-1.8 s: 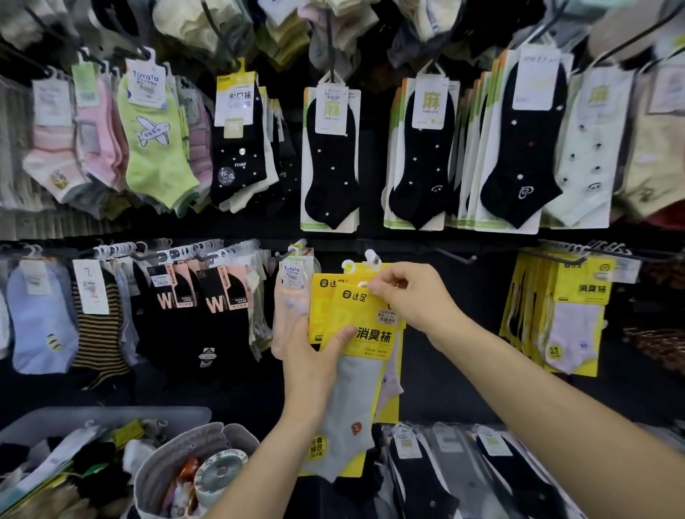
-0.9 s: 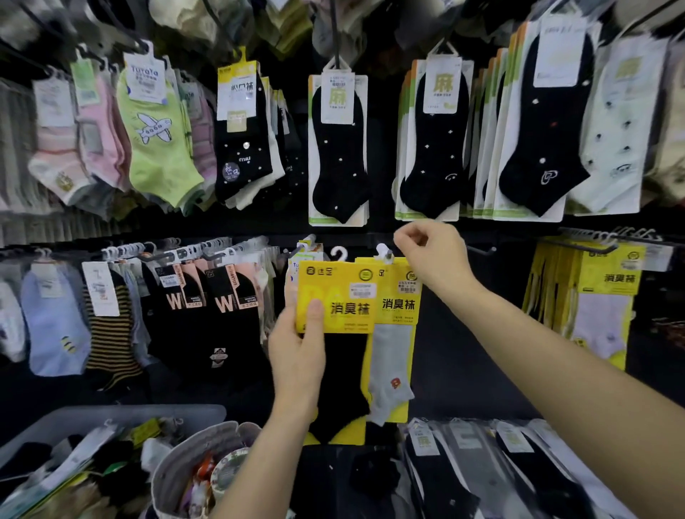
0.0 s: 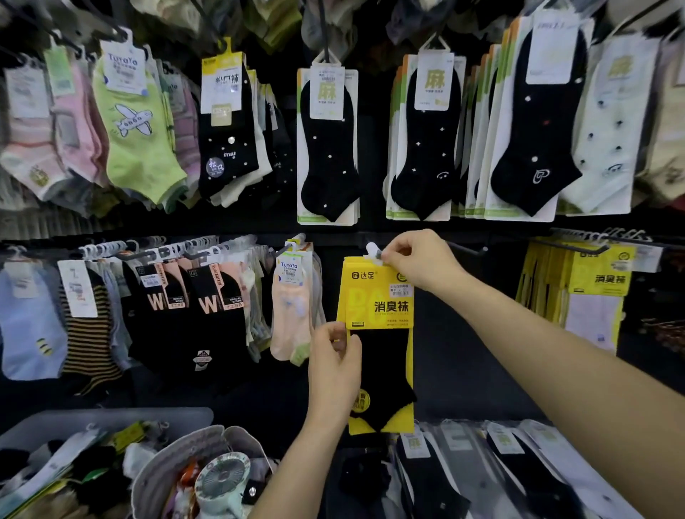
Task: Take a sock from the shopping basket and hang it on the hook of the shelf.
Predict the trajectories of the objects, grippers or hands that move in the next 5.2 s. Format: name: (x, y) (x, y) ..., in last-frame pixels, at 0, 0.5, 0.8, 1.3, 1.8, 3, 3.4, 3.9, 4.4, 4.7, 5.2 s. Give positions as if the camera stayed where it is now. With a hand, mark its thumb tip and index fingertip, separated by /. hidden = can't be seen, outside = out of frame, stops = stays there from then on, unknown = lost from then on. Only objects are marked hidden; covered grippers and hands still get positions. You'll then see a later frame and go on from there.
black socks on yellow card: (380, 348) (380, 347) (379, 343) (375, 413) stops
left hand: (354, 334)/(349, 325) (377, 357)/(366, 326) (372, 367)/(359, 340) outside outside outside outside outside outside outside (363, 509)/(346, 480)
right hand: (381, 250)/(381, 256) (382, 347)/(394, 315) (381, 367)/(398, 333) outside outside outside outside outside outside outside (375, 501)/(390, 475)

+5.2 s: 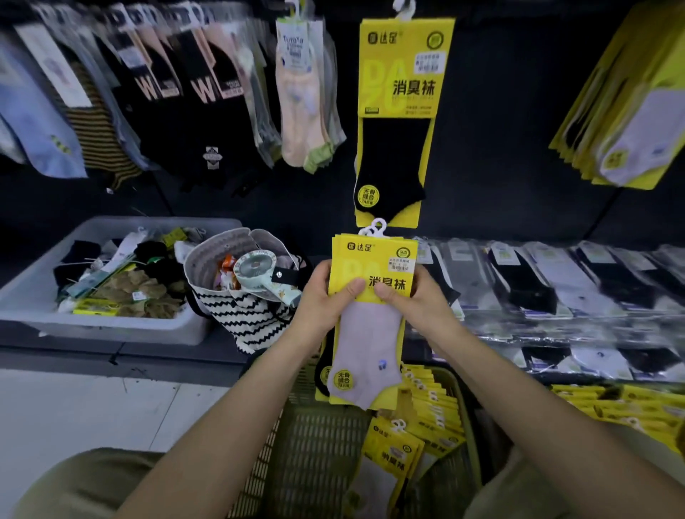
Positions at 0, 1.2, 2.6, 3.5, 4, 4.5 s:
lilac socks on yellow card: (368, 323) (400, 133) hidden hidden hidden hidden
black socks with emblem on yellow card: hidden (301, 129) (412, 112) outside stops
black socks with emblem on yellow card: hidden hidden (315, 112) (366, 98) (418, 114) (409, 109)
left hand: (365, 277)/(352, 260) (284, 90)/(277, 79) (290, 97)/(300, 95) (342, 94)/(344, 83) (363, 108)/(355, 88) (368, 115)/(360, 91)
right hand: (376, 274)/(392, 259) (415, 56)/(417, 62) (435, 49)/(442, 36) (389, 66)/(406, 74) (421, 68)/(444, 60) (419, 49)/(418, 59)

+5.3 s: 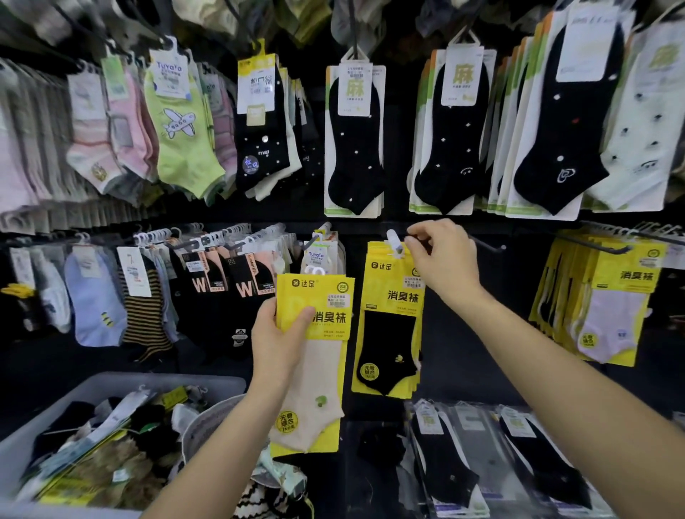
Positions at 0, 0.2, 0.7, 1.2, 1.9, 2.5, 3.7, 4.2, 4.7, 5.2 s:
black socks with emblem on yellow card: (390, 326) (412, 353) (412, 353) hidden hidden hidden hidden hidden hidden hidden
cream socks on yellow card: (311, 364) (340, 368) (380, 365) (399, 330) (426, 359) hidden hidden hidden hidden hidden
gray socks on yellow card: hidden hidden hidden (319, 362) (390, 367) (396, 334) (388, 384) stops
left hand: (307, 305)/(297, 298) (343, 312)/(332, 303) (375, 307)/(369, 301) (295, 304)/(307, 312) (378, 304)/(381, 298) (374, 299)/(354, 287) outside outside outside outside
right hand: (406, 236)/(403, 238) (365, 263)/(365, 270) (403, 258)/(400, 265) (397, 242)/(394, 248) (406, 266)/(408, 276) (408, 263)/(419, 245) outside outside outside outside

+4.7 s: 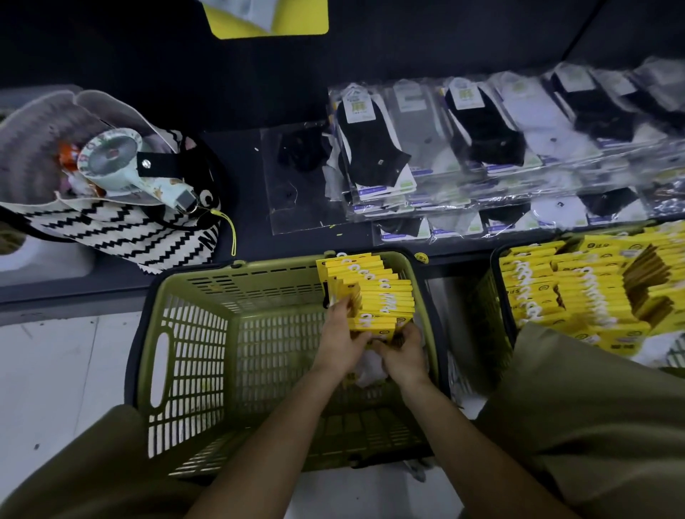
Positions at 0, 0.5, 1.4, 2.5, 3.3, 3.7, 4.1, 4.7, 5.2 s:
pale pink socks on yellow card: (370, 351) (353, 364) (347, 383) (338, 164) outside outside hidden hidden hidden
plain black socks on yellow card: hidden hidden hidden (219, 174) outside outside outside outside outside
left hand: (369, 333)/(349, 294) (353, 355)/(332, 314) (335, 374)/(320, 340) (205, 6)/outside unknown
right hand: (371, 342)/(389, 322) (357, 358)/(381, 314) (349, 376)/(356, 328) outside outside unknown

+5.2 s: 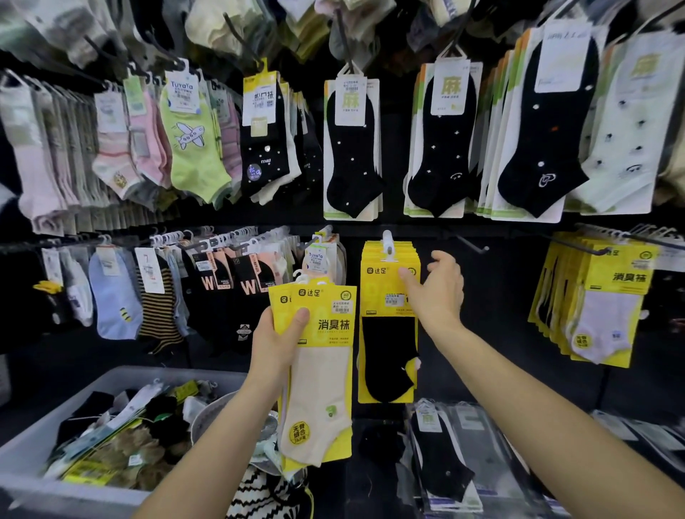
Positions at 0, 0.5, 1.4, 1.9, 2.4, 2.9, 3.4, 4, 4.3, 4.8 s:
plain black socks on yellow card: (389, 332) (393, 268) hidden hidden hidden hidden hidden hidden hidden hidden
cream socks on yellow card: (320, 375) (378, 370) (392, 332) (399, 346) hidden hidden hidden hidden hidden hidden
lilac socks on yellow card: hidden (339, 378) (328, 380) (349, 371) (374, 371) (401, 342) (404, 334) (392, 329) (409, 347) (409, 347)
white socks on yellow card: hidden hidden hidden hidden hidden (340, 378) (332, 384) (323, 383) (334, 381) (368, 370)
lilac socks on yellow card: hidden hidden hidden hidden hidden (324, 283) (313, 288) (309, 283) (322, 281) (328, 281)
left hand: (305, 307)/(298, 306) (352, 307)/(340, 292) (318, 312)/(313, 307) (345, 304)/(334, 294) (362, 299)/(352, 285) (323, 297)/(326, 292) (310, 304)/(312, 300) (305, 299)/(305, 296) (323, 296)/(319, 292) (342, 300)/(338, 286)
right hand: (396, 268)/(421, 259) (390, 282)/(396, 287) (394, 238)/(391, 249) (348, 283)/(366, 279) (379, 287)/(395, 281) (409, 256)/(404, 256) (401, 245)/(398, 250) (393, 258)/(395, 256) (356, 280)/(375, 276) (382, 291)/(397, 282)

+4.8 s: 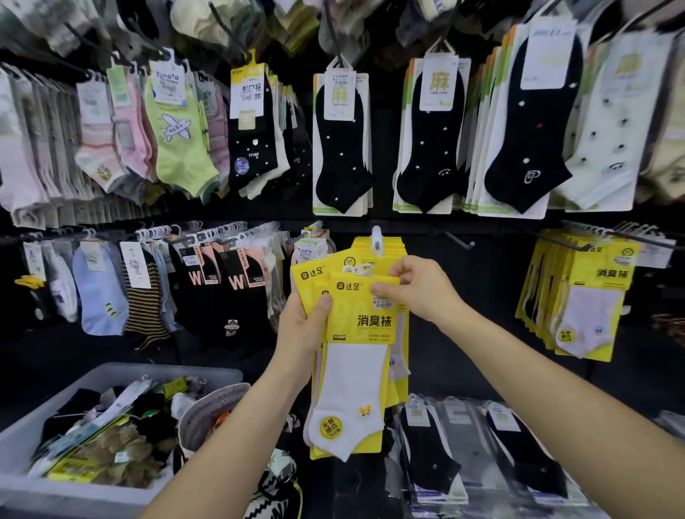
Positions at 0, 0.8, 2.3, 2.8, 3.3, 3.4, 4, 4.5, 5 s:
white socks on yellow card: (354, 364) (373, 333) hidden hidden hidden hidden hidden hidden hidden
lilac socks on yellow card: hidden (296, 370) (387, 332) hidden hidden hidden hidden hidden hidden
lilac socks on yellow card: (316, 276) (281, 278) (333, 357) (375, 341) (375, 329) (368, 331) (379, 332) stops
left hand: (330, 295)/(325, 280) (281, 291)/(281, 289) (327, 286)/(332, 289) (369, 269)/(369, 279) (365, 286)/(354, 291) (364, 288)/(344, 281) (370, 312)/(373, 298) (349, 237)/(380, 245) (371, 330)/(373, 320)
right hand: (369, 286)/(384, 277) (387, 243)/(389, 253) (370, 239)/(374, 249) (388, 225)/(392, 244) (385, 251)/(395, 243) (389, 269)/(404, 253) (381, 327)/(393, 299) (369, 292)/(390, 253) (367, 357)/(383, 318)

